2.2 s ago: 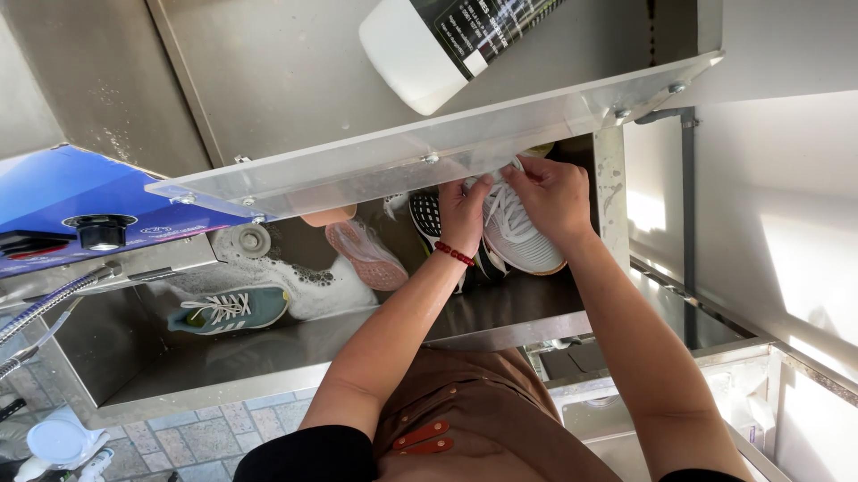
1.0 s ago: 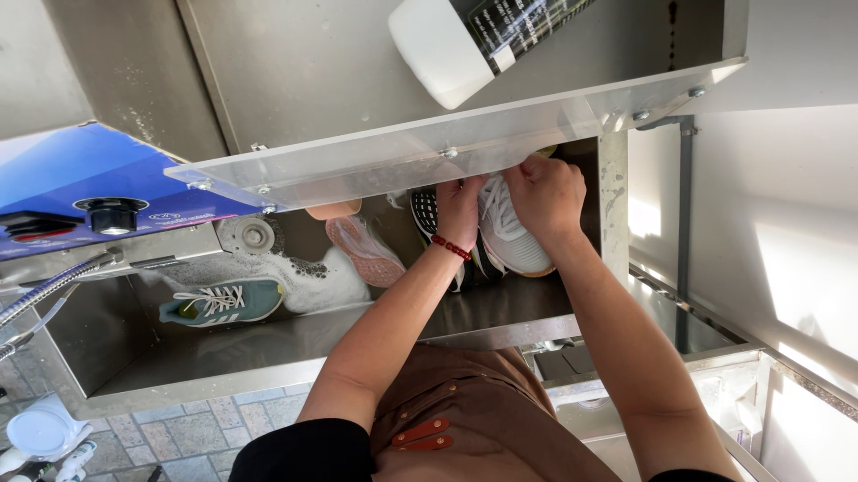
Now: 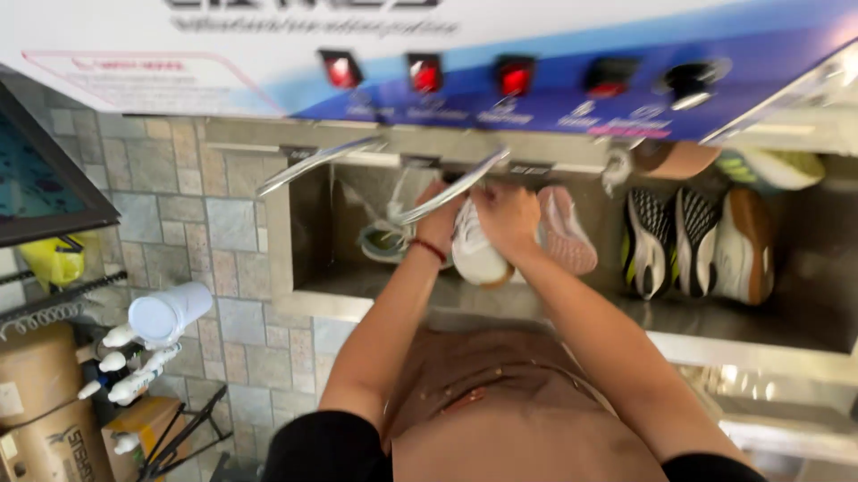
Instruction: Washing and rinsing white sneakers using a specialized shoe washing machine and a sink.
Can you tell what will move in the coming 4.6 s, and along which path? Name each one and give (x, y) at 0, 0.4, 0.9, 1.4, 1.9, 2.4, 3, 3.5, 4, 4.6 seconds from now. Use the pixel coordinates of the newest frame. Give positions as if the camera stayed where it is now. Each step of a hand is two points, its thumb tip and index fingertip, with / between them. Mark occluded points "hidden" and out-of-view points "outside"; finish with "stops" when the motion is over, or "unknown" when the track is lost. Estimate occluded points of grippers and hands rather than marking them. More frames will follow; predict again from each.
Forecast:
white sneaker with gum sole: (479, 241) (428, 209) (427, 205) (409, 206) (406, 206) (418, 200) (429, 192) (422, 183) (424, 183) (412, 168)
left hand: (466, 192)/(457, 194) (431, 161)/(435, 159) (428, 152)/(435, 150) (413, 150)/(417, 137) (416, 156)/(419, 152) (418, 146)/(418, 132) (408, 138)/(412, 135) (397, 153)/(398, 155) (377, 142)/(376, 155) (367, 141)/(369, 142)
right hand: (476, 189)/(486, 198) (431, 154)/(438, 171) (426, 149)/(431, 164) (417, 154)/(423, 168) (401, 153)/(410, 166) (425, 154)/(438, 153) (433, 148)/(449, 139) (434, 159)/(461, 142) (456, 164)/(477, 148) (442, 156)/(456, 153)

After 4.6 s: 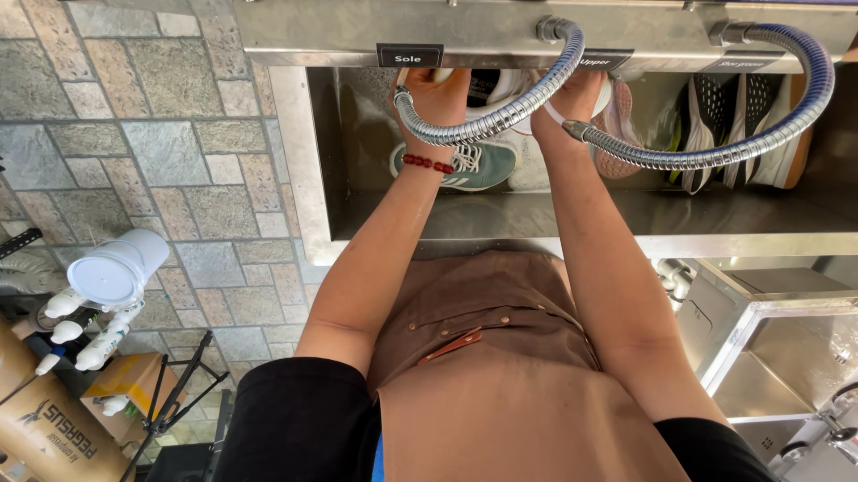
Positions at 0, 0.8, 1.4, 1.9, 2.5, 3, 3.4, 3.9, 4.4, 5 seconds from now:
white sneaker with gum sole: (507, 94) (494, 94) (496, 100) (501, 96) (499, 98) (496, 98) (494, 96) (475, 119) (473, 104) (480, 104)
left hand: (462, 60)/(458, 61) (463, 84)/(450, 76) (472, 101)/(455, 80) (486, 94)/(462, 72) (486, 98)/(459, 76) (480, 101)/(459, 80) (476, 94)/(452, 75) (454, 151)/(445, 127) (477, 138)/(455, 114) (510, 130)/(484, 110)
right hand: (533, 72)/(556, 67) (526, 73)/(530, 84) (533, 67)/(536, 50) (540, 60)/(548, 42) (531, 63)/(544, 44) (531, 65)/(539, 48) (528, 68)/(532, 53) (519, 117)/(517, 102) (520, 77)/(518, 70) (522, 57)/(516, 57)

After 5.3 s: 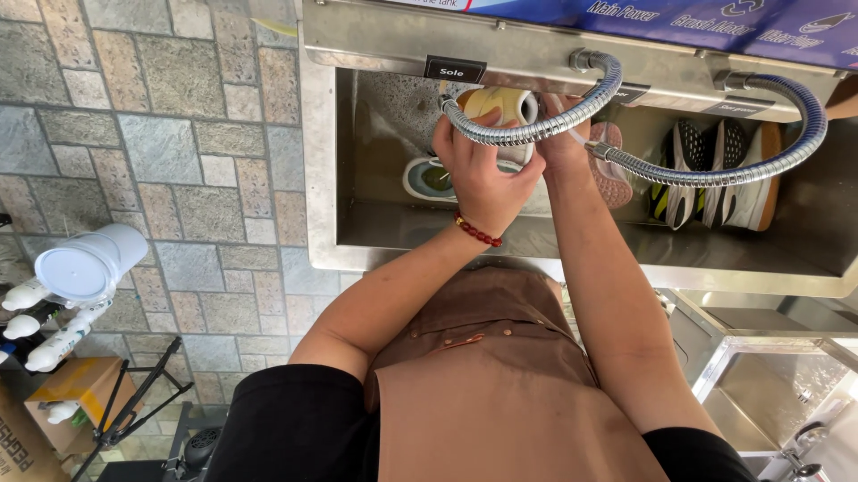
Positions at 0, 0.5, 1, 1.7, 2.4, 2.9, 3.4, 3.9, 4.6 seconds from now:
white sneaker with gum sole: (501, 118) (497, 119) (514, 114) (510, 189) (553, 241) (590, 212) (580, 171) (771, 405) (735, 468)
left hand: (531, 145)/(510, 118) (543, 131)/(508, 107) (546, 120)/(518, 97) (470, 203)/(466, 180) (460, 222)/(468, 197) (505, 181)/(503, 154) (543, 185)/(569, 170) (586, 201)/(583, 187) (732, 472)/(736, 445)
right hand: (546, 81)/(539, 77) (535, 75)/(533, 69) (538, 76)/(537, 67) (542, 192)/(548, 177) (639, 252)/(647, 232) (684, 271)/(685, 229) (548, 249)/(609, 213) (710, 423)/(761, 405) outside/(726, 472)

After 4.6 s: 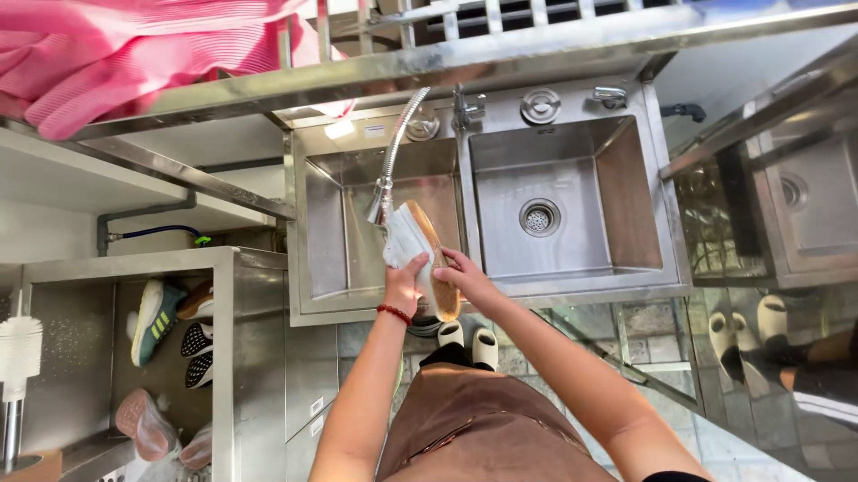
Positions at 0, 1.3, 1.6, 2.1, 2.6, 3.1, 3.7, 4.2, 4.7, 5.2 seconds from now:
white sneaker with gum sole: (421, 254) (365, 250) (377, 248) (377, 245) (377, 233) (375, 239) (369, 240) (367, 242) (380, 236) (391, 245)
flexible chrome faucet with spray head: (381, 205) (489, 199) (496, 177) (507, 143) (499, 192) (491, 206) (573, 170) (536, 138) (493, 165) (592, 162)
left hand: (424, 259)/(411, 243) (377, 243)/(347, 247) (388, 243)/(357, 244) (390, 243)/(357, 242) (388, 233)/(358, 230) (383, 234)/(358, 229) (376, 238)/(353, 233) (374, 240)/(349, 234) (386, 237)/(362, 227) (398, 245)/(374, 238)
right hand: (441, 271)/(443, 247) (476, 205)/(477, 204) (505, 165)/(503, 161) (506, 145)/(502, 140) (497, 179)/(498, 182) (493, 197)/(498, 190) (573, 171)/(577, 157) (548, 123)/(536, 119) (495, 156)/(499, 160) (573, 152)/(583, 152)

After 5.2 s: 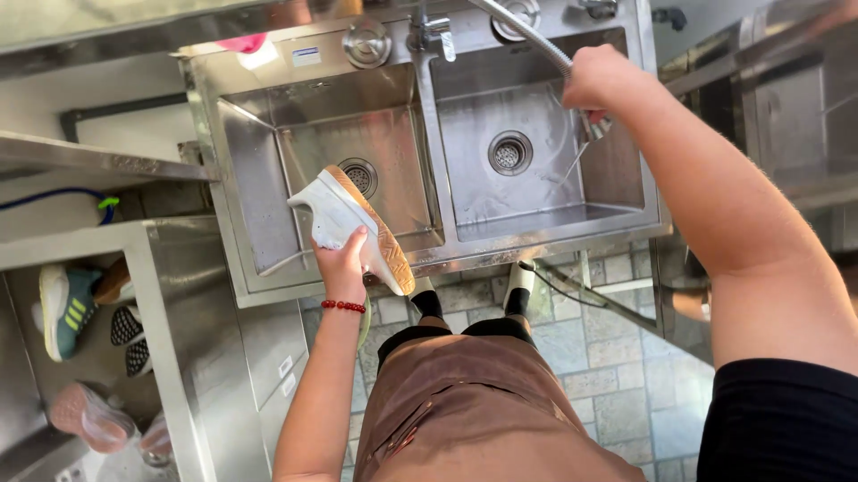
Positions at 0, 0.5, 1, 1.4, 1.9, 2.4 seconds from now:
white sneaker with gum sole: (353, 228) (361, 254) (355, 250) (336, 242) (322, 229) (379, 220)
flexible chrome faucet with spray head: (595, 122) (590, 130) (555, 84) (555, 84) (555, 84) hidden
left hand: (361, 229)/(331, 218) (367, 253)/(327, 247) (362, 251)/(324, 245) (345, 245)/(310, 235) (334, 240)/(300, 224) (359, 223)/(371, 205)
right hand: (565, 101)/(576, 100) (567, 116)/(566, 110) (474, 92)/(488, 76) outside/(452, 6) (557, 163)/(556, 155) (577, 205)/(594, 176)

